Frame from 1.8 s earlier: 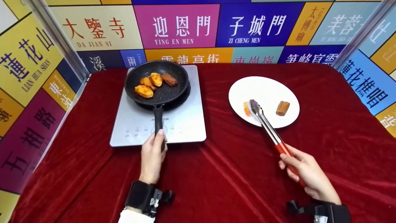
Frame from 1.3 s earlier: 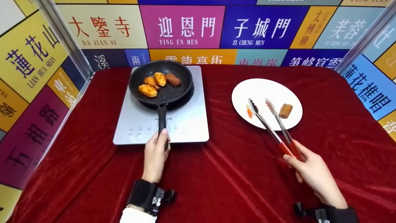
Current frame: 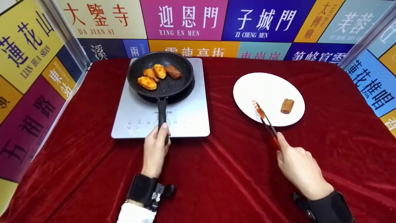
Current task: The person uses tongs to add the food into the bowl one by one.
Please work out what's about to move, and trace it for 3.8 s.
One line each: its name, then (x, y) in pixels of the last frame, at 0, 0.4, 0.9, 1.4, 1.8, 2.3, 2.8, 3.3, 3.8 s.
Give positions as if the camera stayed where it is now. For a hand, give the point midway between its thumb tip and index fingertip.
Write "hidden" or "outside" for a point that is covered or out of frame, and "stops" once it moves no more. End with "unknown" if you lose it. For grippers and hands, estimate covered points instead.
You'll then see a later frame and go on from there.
metal tongs with red handles: (272, 133) (281, 134) (285, 135) (281, 132) (270, 128) (256, 120) (236, 115) (214, 116) (206, 114)
orange shrimp: (259, 111) (262, 111) (262, 108) (258, 102) (246, 98) (230, 92) (209, 87) (186, 90) (178, 87)
right hand: (282, 139) (287, 138) (291, 140) (287, 139) (277, 134) (263, 129) (246, 123) (226, 123) (217, 120)

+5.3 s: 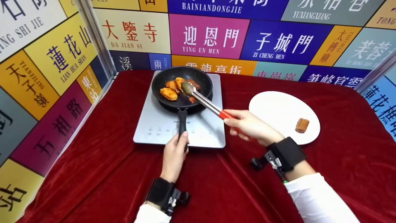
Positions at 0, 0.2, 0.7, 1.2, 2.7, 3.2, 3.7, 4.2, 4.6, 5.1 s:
metal tongs with red handles: (215, 110) (215, 108) (212, 104) (208, 106) (215, 117) (220, 119) (225, 125) (226, 131) (234, 132) (251, 135)
right hand: (226, 116) (226, 115) (223, 110) (219, 112) (230, 124) (231, 131) (238, 139) (242, 147) (249, 150) (263, 150)

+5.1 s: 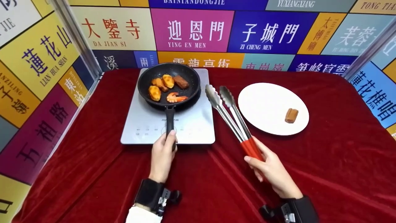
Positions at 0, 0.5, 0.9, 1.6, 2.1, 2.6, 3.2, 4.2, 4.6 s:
metal tongs with red handles: (239, 128) (261, 123) (289, 125) (298, 135) (298, 138) (296, 140) (300, 139) (299, 138) (295, 137)
light brown ridged meat piece: (291, 116) (291, 116) (291, 116) (291, 116) (291, 116) (289, 116) (288, 113) (281, 109) (274, 106)
right hand: (251, 143) (268, 136) (292, 134) (305, 141) (306, 142) (305, 147) (306, 146) (306, 144) (301, 143)

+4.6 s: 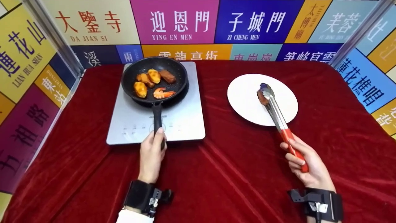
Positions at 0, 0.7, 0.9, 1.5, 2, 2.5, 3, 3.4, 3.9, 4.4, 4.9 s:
metal tongs with red handles: (284, 127) (267, 127) (263, 127) (240, 130) (225, 133) (217, 131) (215, 127) (210, 118) (207, 102) (202, 90) (196, 87)
light brown ridged meat piece: (263, 97) (243, 97) (238, 96) (212, 101) (196, 104) (187, 103) (186, 100) (180, 93) (175, 88) (171, 85) (170, 85)
right hand: (290, 133) (276, 134) (272, 135) (254, 140) (240, 143) (233, 140) (230, 137) (225, 125) (221, 106) (214, 91) (206, 87)

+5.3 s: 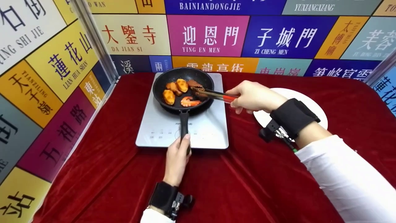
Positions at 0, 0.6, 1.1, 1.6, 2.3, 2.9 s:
metal tongs with red handles: (223, 97) (221, 96) (223, 98) (247, 108) (261, 134) (260, 142)
right hand: (232, 97) (230, 97) (234, 100) (262, 116) (276, 147) (270, 151)

